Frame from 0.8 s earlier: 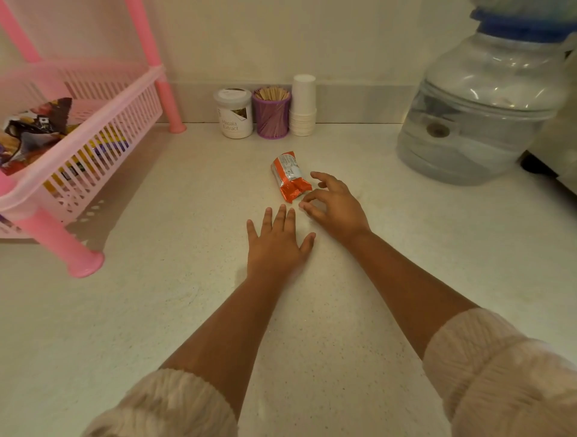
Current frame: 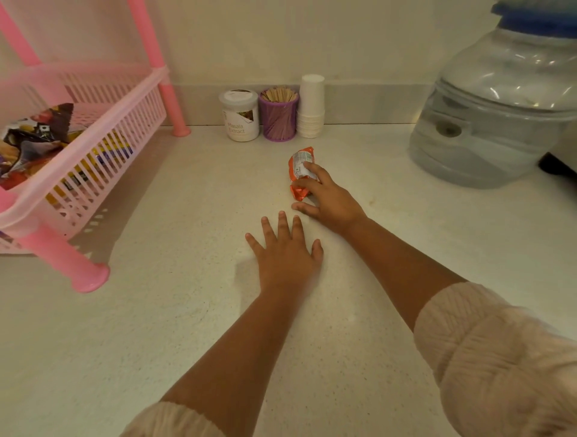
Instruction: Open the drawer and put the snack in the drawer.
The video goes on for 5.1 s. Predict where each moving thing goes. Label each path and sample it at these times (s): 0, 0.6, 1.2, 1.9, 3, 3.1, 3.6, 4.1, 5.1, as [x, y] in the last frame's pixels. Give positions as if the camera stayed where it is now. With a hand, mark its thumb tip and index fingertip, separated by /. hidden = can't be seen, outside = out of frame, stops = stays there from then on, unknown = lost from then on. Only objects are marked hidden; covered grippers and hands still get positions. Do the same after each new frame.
orange and silver snack packet: [302, 172] [357, 228] [495, 385] outside outside outside outside outside hidden
left hand: [316, 238]/[293, 211] [307, 242]/[293, 219] [389, 347]/[362, 302] [417, 380]/[391, 330] [417, 381]/[390, 332] [417, 381]/[388, 332] [426, 381]/[389, 332] [444, 386]/[396, 331] outside
right hand: [295, 204]/[295, 181] [348, 266]/[347, 240] [488, 399]/[486, 365] outside outside outside outside outside outside

